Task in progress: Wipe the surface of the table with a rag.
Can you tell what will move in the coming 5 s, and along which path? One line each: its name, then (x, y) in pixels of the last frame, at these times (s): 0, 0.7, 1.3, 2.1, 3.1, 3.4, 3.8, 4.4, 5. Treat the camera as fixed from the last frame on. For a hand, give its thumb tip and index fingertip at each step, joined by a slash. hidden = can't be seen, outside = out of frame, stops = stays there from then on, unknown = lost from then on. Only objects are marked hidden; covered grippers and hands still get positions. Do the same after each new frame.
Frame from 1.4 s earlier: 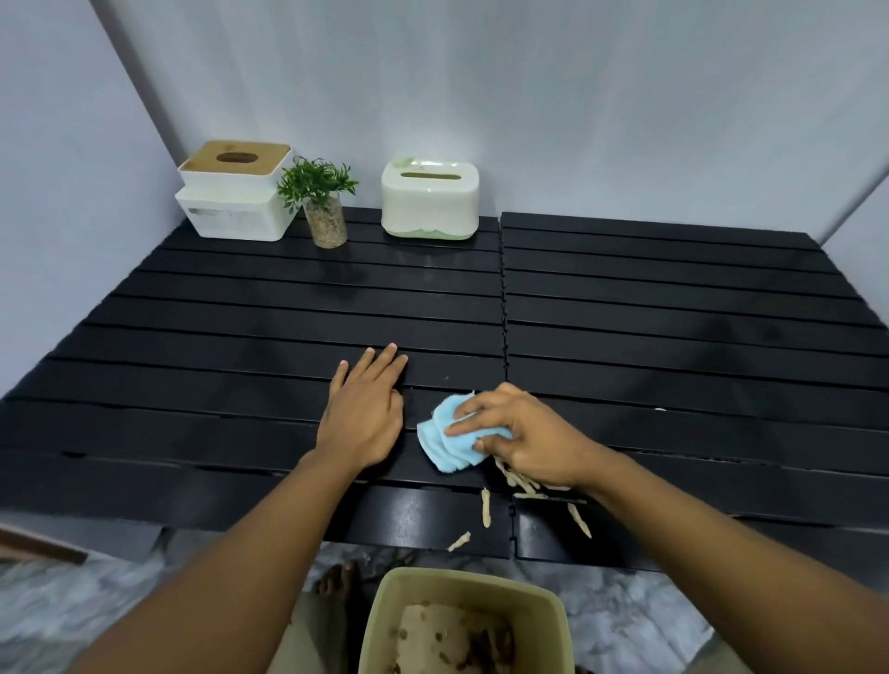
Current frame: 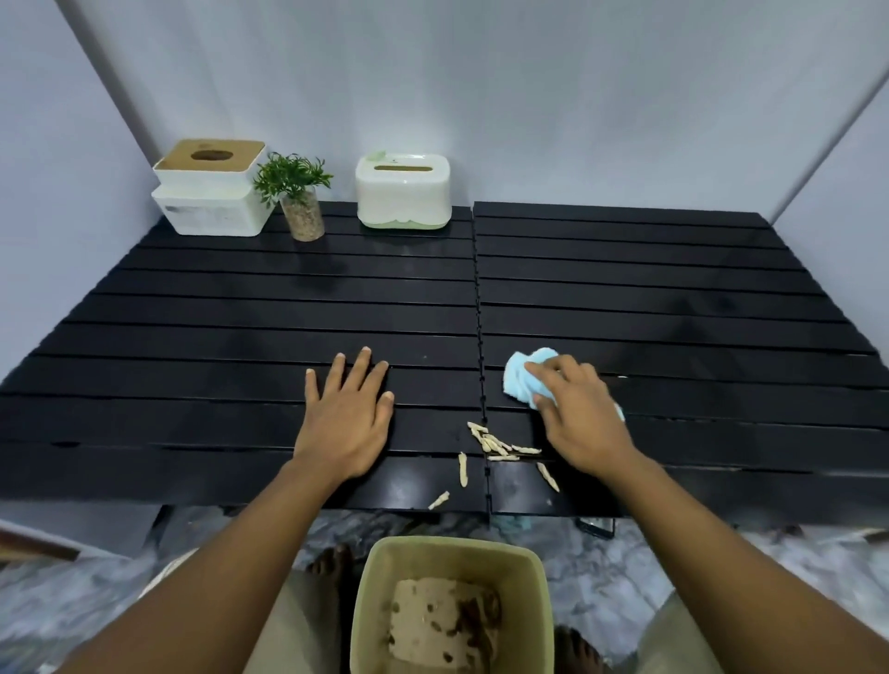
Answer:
light blue rag: (539, 378) (555, 398) (478, 396) (509, 398) (483, 361) (468, 373) (517, 418) (777, 448) outside
left hand: (387, 389)/(381, 356) (391, 397)/(386, 364) (387, 398)/(386, 365) (385, 396)/(386, 366) (385, 395)/(388, 365) (387, 400)/(387, 361) (417, 401)/(418, 381) (735, 421)/(721, 405) outside/(881, 401)
right hand: (539, 395)/(528, 364) (547, 411)/(554, 375) (487, 406)/(471, 375) (524, 397)/(501, 361) (503, 384)/(476, 347) (470, 405)/(468, 355) (501, 399)/(511, 372) (751, 443)/(765, 416) outside

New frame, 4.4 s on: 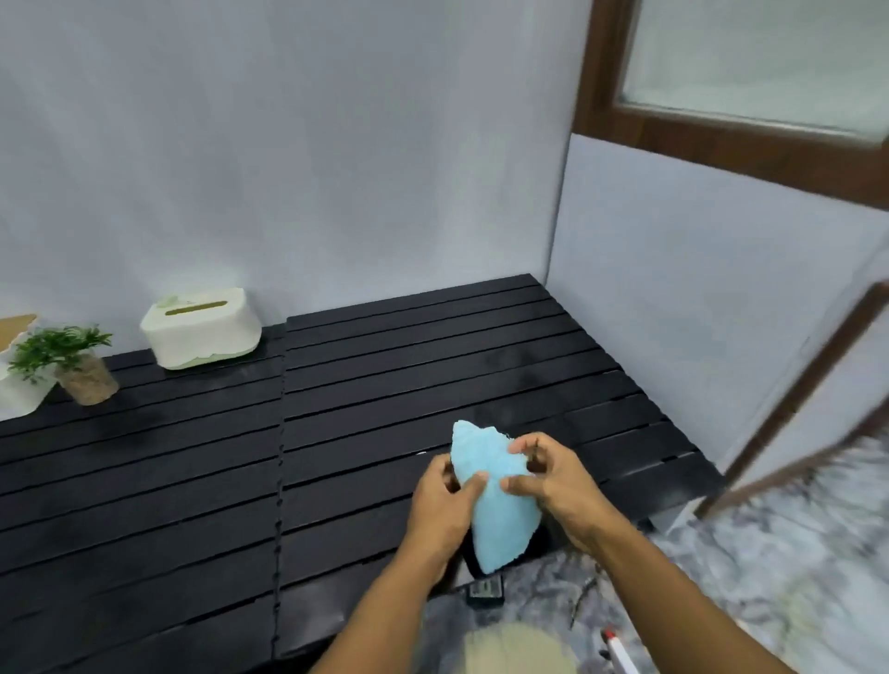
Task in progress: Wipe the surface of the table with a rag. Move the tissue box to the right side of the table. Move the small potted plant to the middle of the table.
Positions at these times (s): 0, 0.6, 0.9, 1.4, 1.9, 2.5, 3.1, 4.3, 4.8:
light blue rag: (495, 495) (679, 444) (676, 444) (694, 434) hidden hidden hidden hidden hidden
white rounded tissue box: (201, 328) (201, 328) (201, 328) (201, 328) (201, 328) (236, 327) (355, 302) (402, 294) (402, 294)
left hand: (486, 473)/(477, 461) (656, 444)/(618, 409) (664, 454)/(643, 414) (547, 438)/(537, 407) (213, 361)/(192, 332) (198, 351)/(153, 312) (323, 320)/(288, 283) (172, 392)/(174, 384) (58, 436)/(50, 415)
right hand: (502, 489)/(509, 460) (674, 442)/(672, 414) (669, 450)/(666, 421) (570, 411)/(565, 396) (264, 366)/(271, 320) (223, 353)/(239, 291) (352, 322)/(364, 266) (185, 347)/(202, 316) (57, 399)/(95, 351)

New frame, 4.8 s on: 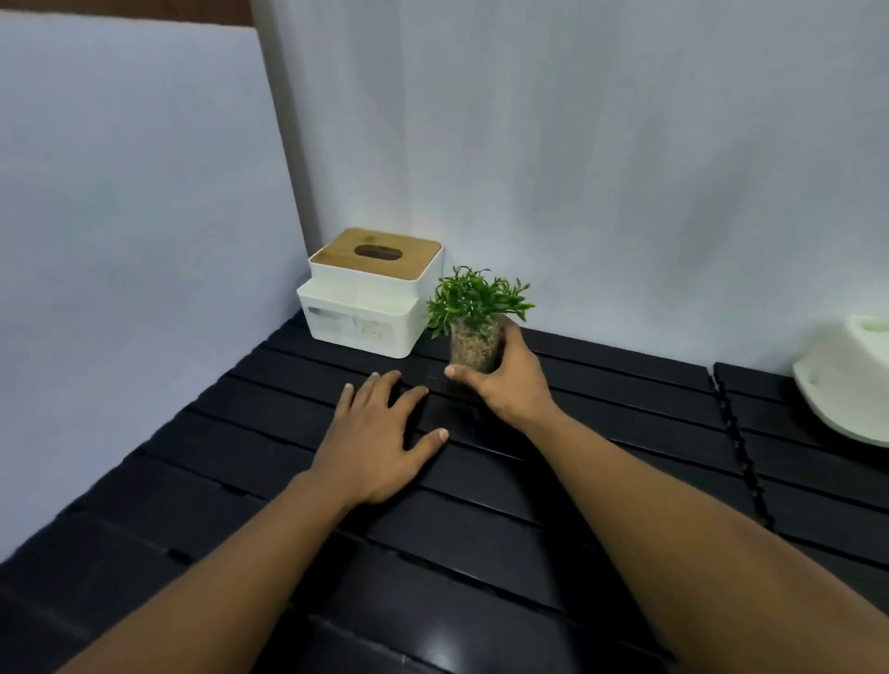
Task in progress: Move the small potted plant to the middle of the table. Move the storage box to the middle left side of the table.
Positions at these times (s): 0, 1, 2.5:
small potted plant: (476, 321) (810, 411) hidden
left hand: (443, 428)/(425, 382) (717, 518)/(666, 448) (358, 340)/(323, 265)
right hand: (444, 368)/(488, 317) (770, 455)/(813, 414) (367, 353)/(424, 260)

